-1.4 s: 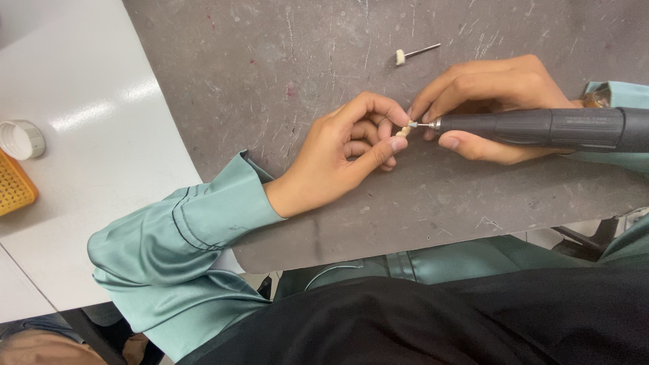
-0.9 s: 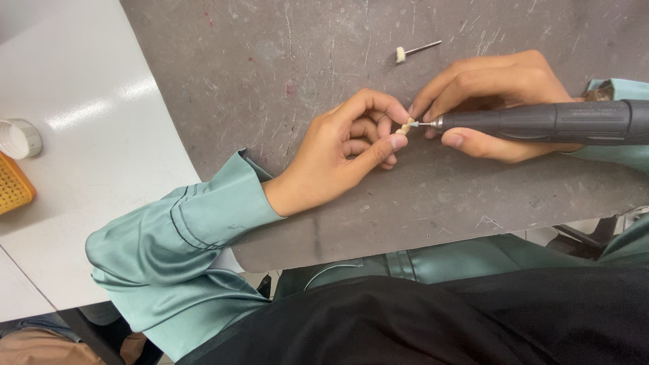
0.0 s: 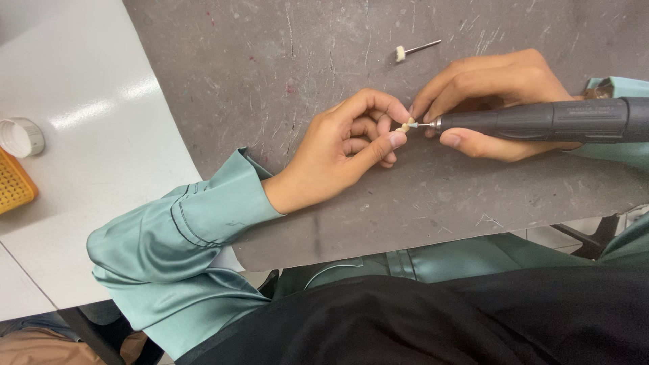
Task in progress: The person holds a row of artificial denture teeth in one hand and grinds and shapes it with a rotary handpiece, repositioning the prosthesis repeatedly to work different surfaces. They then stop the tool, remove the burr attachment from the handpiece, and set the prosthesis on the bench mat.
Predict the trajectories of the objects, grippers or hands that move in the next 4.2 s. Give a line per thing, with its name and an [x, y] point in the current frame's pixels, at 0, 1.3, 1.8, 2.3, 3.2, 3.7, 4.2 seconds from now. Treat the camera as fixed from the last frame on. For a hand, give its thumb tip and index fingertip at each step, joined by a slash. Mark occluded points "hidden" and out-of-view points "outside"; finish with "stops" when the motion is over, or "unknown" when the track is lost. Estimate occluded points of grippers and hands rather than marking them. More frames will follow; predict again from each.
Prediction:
black rotary handpiece: [542, 122] [564, 104] [547, 136] [558, 140] [553, 127] stops
row of denture teeth: [404, 128] [404, 116] [426, 156] [422, 151] [413, 137] stops
left hand: [400, 141]/[404, 120] [390, 130]/[402, 110] [416, 172]/[419, 155] [413, 169]/[418, 140] [409, 157]/[410, 128] [409, 160]/[403, 132] [406, 155]/[401, 133]
right hand: [447, 134]/[437, 122] [484, 114]/[454, 96] [446, 164]/[432, 144] [441, 153]/[433, 146] [434, 141]/[424, 128] stops

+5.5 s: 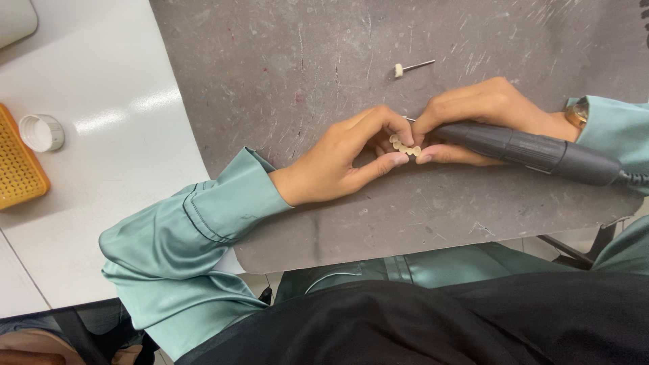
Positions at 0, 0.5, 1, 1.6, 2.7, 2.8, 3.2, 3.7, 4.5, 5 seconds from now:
black rotary handpiece: [525, 149] [527, 141] [527, 143] [534, 138] [480, 69] [475, 72] [484, 94] [459, 104] [426, 135] [415, 144]
row of denture teeth: [405, 148] [408, 141] [408, 146] [408, 145] [410, 160] [410, 163] [396, 160] stops
left hand: [402, 162]/[406, 139] [399, 152]/[397, 133] [402, 163]/[396, 144] [399, 158]/[397, 139] [392, 167]/[391, 158] [393, 170]/[392, 161] [390, 145]/[397, 126] [392, 143]/[410, 107] [376, 132]/[392, 121] [381, 153]/[393, 100]
right hand: [428, 165]/[417, 144] [428, 157]/[421, 137] [431, 160]/[417, 138] [434, 157]/[422, 136] [472, 93]/[440, 83] [475, 95]/[442, 90] [476, 129]/[433, 121] [450, 129]/[418, 95] [455, 152]/[431, 107] [444, 161]/[396, 147]

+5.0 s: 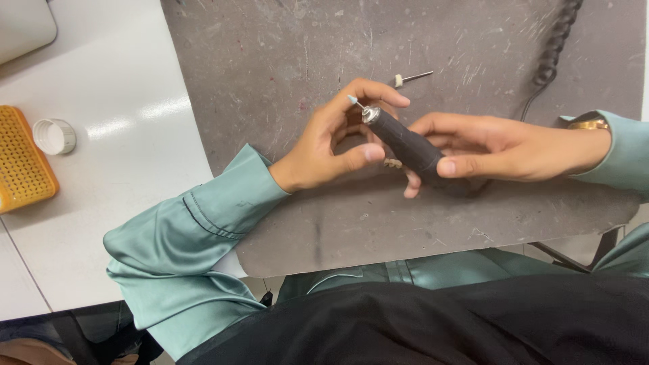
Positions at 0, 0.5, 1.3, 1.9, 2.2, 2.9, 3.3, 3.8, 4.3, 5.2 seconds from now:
black rotary handpiece: [414, 151] [461, 174] [433, 177] [431, 175] [438, 201] [397, 201] [351, 182] [349, 178] stops
left hand: [381, 159]/[393, 109] [409, 253]/[426, 154] [415, 211]/[390, 221] [425, 218]/[412, 218] [415, 219]/[380, 235] [390, 216]/[393, 226] [359, 198]/[349, 171] [359, 193]/[344, 167] [358, 194]/[351, 164] [357, 196]/[350, 164]
right hand: [442, 168]/[396, 154] [469, 217]/[441, 171] [443, 201]/[410, 173] [440, 198]/[414, 168] [528, 200]/[444, 184] [462, 211]/[490, 178] [441, 188]/[451, 174] [432, 180]/[438, 173] [439, 182]/[451, 176] [444, 183]/[456, 180]

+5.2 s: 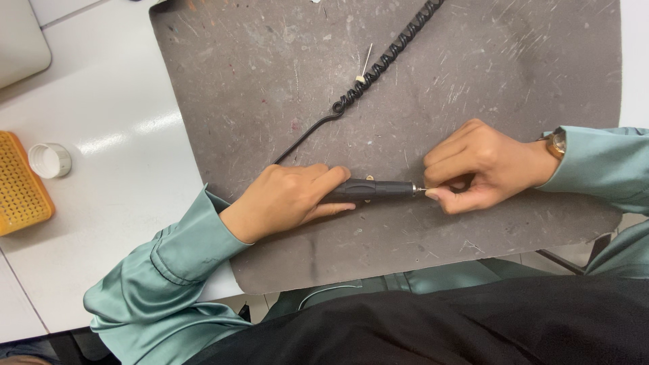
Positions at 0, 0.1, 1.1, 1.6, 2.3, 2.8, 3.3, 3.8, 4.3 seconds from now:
black rotary handpiece: [345, 191] [345, 191] [339, 185] [332, 173] [335, 175] [331, 169] [332, 169] [337, 169] [342, 170]
left hand: [350, 210]/[343, 179] [351, 210]/[343, 179] [346, 202]/[335, 176] [341, 194]/[333, 170] [345, 194]/[332, 168] [337, 190]/[330, 167] [340, 190]/[332, 170] [347, 189]/[334, 164] [353, 191]/[339, 165]
right hand: [434, 196]/[446, 193] [435, 196]/[448, 193] [428, 195]/[430, 181] [425, 168]/[429, 153] [425, 170]/[446, 165] [420, 160]/[422, 139] [438, 151]/[425, 150] [431, 149]/[441, 130] [437, 156]/[440, 136]

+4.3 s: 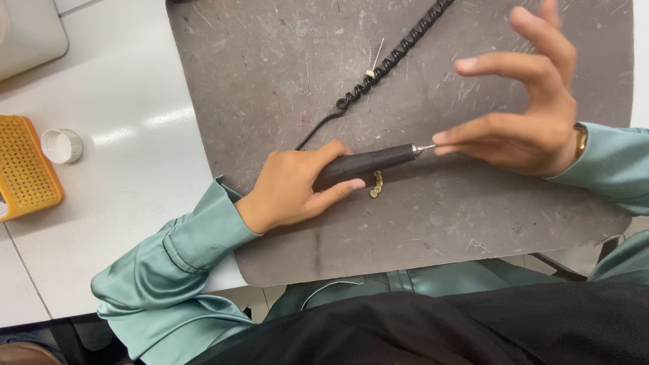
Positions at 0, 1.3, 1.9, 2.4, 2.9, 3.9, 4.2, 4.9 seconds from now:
left hand: [360, 187]/[347, 162] [351, 194]/[347, 181] [366, 189]/[346, 163] [358, 190]/[346, 169] [363, 194]/[344, 167] [325, 159]/[343, 149] [340, 169]/[343, 150] [357, 197]/[350, 188]
right hand: [446, 155]/[450, 135] [453, 169]/[446, 164] [442, 142]/[443, 136] [440, 145]/[431, 134] [438, 153]/[439, 149] [444, 155]/[448, 180] [444, 157]/[461, 181] [436, 152]/[421, 141]

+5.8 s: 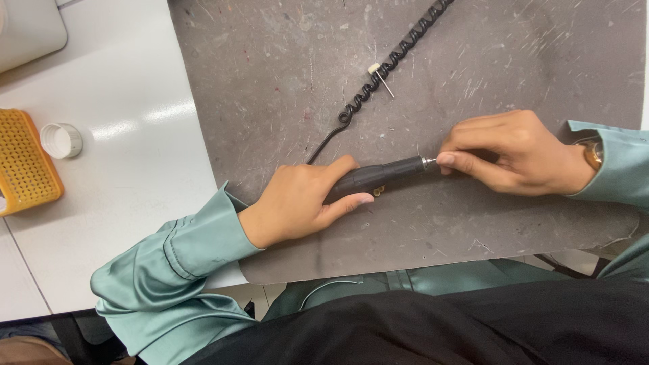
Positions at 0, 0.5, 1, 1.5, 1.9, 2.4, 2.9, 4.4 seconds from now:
black rotary handpiece: [358, 180] [355, 173] [357, 176] [359, 181] [356, 180] [353, 179] [343, 171] [349, 166]
left hand: [367, 203]/[351, 177] [364, 196]/[353, 178] [365, 199]/[353, 183] [365, 205]/[353, 182] [361, 200]/[345, 171] [357, 201]/[343, 170] [348, 191]/[340, 174] [357, 188]/[345, 164]
right hand: [444, 165]/[449, 165] [437, 158]/[438, 153] [434, 154]/[440, 148] [438, 173]/[451, 163] [444, 185]/[454, 172] [446, 183]/[457, 176] [436, 177]/[435, 158] [438, 167]/[435, 154]

